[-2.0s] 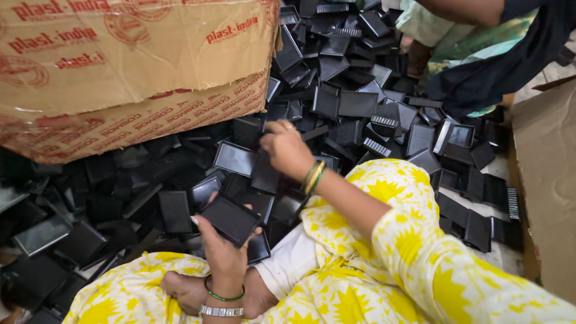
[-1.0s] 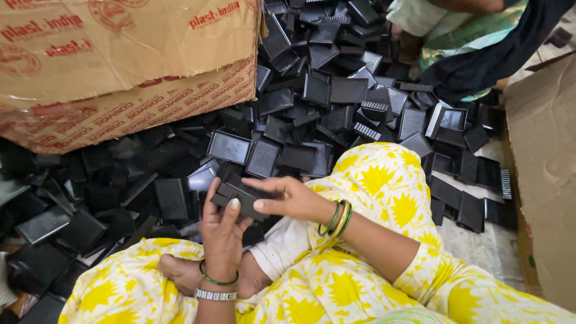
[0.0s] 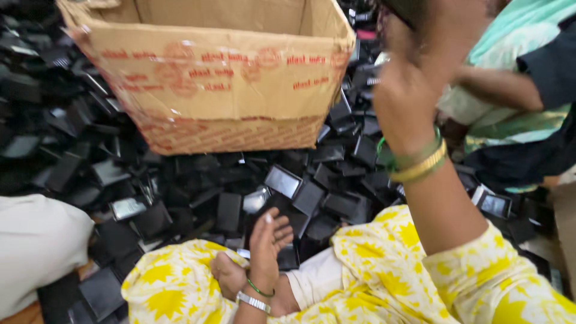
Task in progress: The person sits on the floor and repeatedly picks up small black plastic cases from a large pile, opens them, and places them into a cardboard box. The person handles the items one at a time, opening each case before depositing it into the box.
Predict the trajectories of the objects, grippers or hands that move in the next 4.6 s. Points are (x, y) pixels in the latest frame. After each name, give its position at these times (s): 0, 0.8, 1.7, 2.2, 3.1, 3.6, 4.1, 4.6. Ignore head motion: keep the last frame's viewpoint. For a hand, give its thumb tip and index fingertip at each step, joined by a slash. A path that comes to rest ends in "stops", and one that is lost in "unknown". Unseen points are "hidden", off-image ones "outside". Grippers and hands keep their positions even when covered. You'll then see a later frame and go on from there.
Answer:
black plastic case: hidden hidden hidden hidden (356, 202) (351, 194) (355, 203) (276, 247)
left hand: (267, 219)/(276, 211) (292, 290)/(279, 264) (288, 275)/(279, 281) (293, 263)/(288, 266) (323, 269)/(315, 267) (326, 262)/(311, 267) (315, 252)/(294, 223) (277, 245)/(261, 220)
right hand: (383, 35)/outside (293, 261)/(300, 238) (325, 245)/(320, 238) (334, 236)/(326, 231) (352, 191)/(354, 193) (350, 190)/(353, 195) (354, 193)/(355, 197) (289, 241)/(278, 242)

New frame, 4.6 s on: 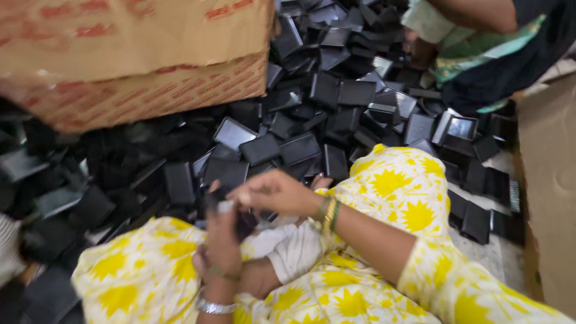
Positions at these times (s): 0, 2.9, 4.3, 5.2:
black plastic case: hidden hidden (229, 209) (266, 189)
left hand: (236, 207)/(216, 183) (106, 242)/(144, 198) (209, 200)/(206, 195) (263, 191)/(247, 170)
right hand: (249, 201)/(239, 202) (352, 141)/(343, 96) (263, 178)/(255, 162) (281, 191)/(268, 174)

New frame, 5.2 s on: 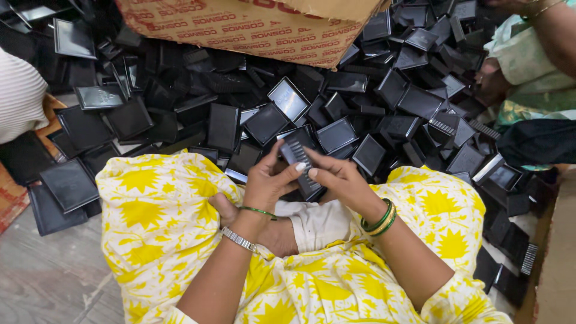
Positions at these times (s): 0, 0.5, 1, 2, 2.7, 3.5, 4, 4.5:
black plastic case: (300, 166) (315, 163) (379, 59) hidden hidden hidden hidden hidden
black plastic case: hidden hidden hidden (326, 153) (314, 141) (295, 155) (312, 136) hidden
left hand: (299, 166)/(287, 140) (297, 167)/(300, 159) (246, 151)/(257, 147) (301, 148)/(295, 136) (303, 139)/(290, 120) (299, 166)/(282, 139) (277, 156)/(282, 148) (265, 152)/(271, 150)
right hand: (316, 173)/(306, 151) (328, 149)/(328, 126) (336, 89)/(328, 87) (317, 165)/(307, 154) (323, 146)/(317, 135) (304, 170)/(299, 146) (327, 141)/(327, 111) (318, 86)/(322, 87)

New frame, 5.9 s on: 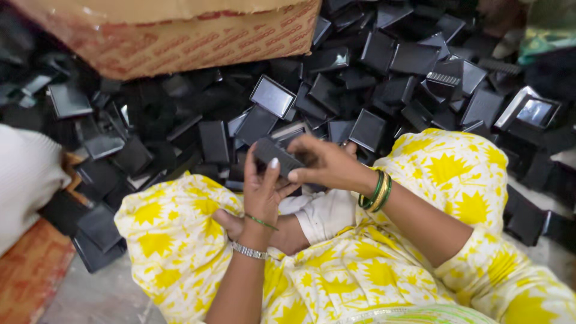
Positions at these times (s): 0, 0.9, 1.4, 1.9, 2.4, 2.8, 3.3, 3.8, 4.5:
black plastic case: (280, 161) (287, 157) (296, 156) hidden hidden hidden hidden hidden hidden
black plastic case: hidden hidden hidden hidden (276, 166) (278, 169) (284, 154) (286, 155) hidden
left hand: (274, 161)/(259, 142) (287, 159)/(264, 139) (276, 153)/(275, 141) (254, 155)/(262, 149) (261, 155)/(258, 152) (240, 162)/(253, 149) (278, 155)/(265, 136) (264, 157)/(267, 143) (265, 155)/(273, 149)
right hand: (293, 175)/(291, 154) (294, 176)/(290, 145) (302, 167)/(301, 140) unknown

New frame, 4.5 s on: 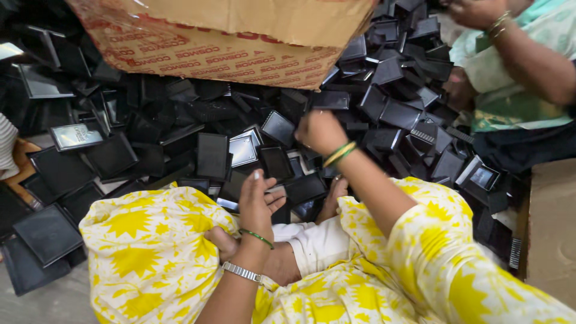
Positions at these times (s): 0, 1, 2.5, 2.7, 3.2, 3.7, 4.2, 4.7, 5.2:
black plastic case: (277, 164) (265, 181) hidden hidden hidden hidden hidden hidden hidden
black plastic case: hidden hidden (279, 168) (279, 168) (259, 178) (257, 182) (285, 182) (281, 183) (287, 185)
left hand: (256, 178)/(261, 173) (260, 176)/(237, 166) (245, 172)/(249, 166) (252, 177)/(252, 170) (261, 179)/(253, 181) (265, 181)/(256, 174) (279, 179)/(264, 159) (279, 181)/(263, 163) (286, 186)/(265, 160)
right hand: (297, 130)/(304, 127) (283, 142)/(286, 128) (305, 92)/(302, 93) (285, 167)/(294, 162) (272, 186)/(265, 184) (286, 147)/(287, 144) (295, 176)/(290, 182) (296, 197)/(296, 178) (294, 195)/(283, 170)

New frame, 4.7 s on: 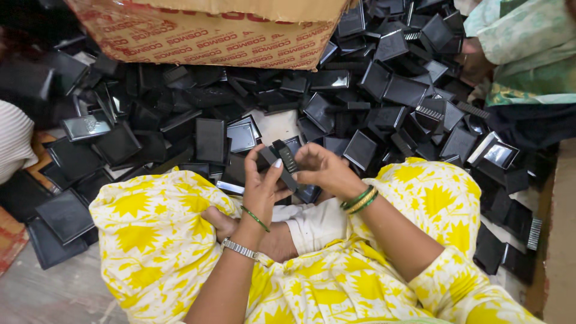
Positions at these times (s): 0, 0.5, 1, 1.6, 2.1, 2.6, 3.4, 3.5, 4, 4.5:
black plastic case: (281, 166) (287, 167) (278, 130) hidden hidden hidden hidden hidden hidden hidden
black plastic case: hidden hidden hidden hidden (272, 155) (294, 140) hidden hidden hidden hidden
black plastic case: hidden hidden hidden hidden hidden hidden (273, 146) (274, 152) (256, 176) (277, 162)
left hand: (277, 163)/(263, 147) (286, 168)/(265, 144) (252, 156)/(257, 145) (259, 163)/(258, 157) (260, 164)/(269, 168) (261, 167)/(266, 166) (243, 169)/(243, 164) (243, 168)/(248, 158) (240, 170)/(242, 163) (268, 170)/(264, 162)
right hand: (297, 178)/(296, 160) (293, 176)/(282, 153) (298, 133)/(293, 128) (286, 136)/(280, 130) (280, 175)/(285, 132) (301, 156)/(301, 126) (281, 168)/(278, 136) (285, 182)/(271, 149) (280, 196)/(263, 170) (283, 175)/(282, 157)

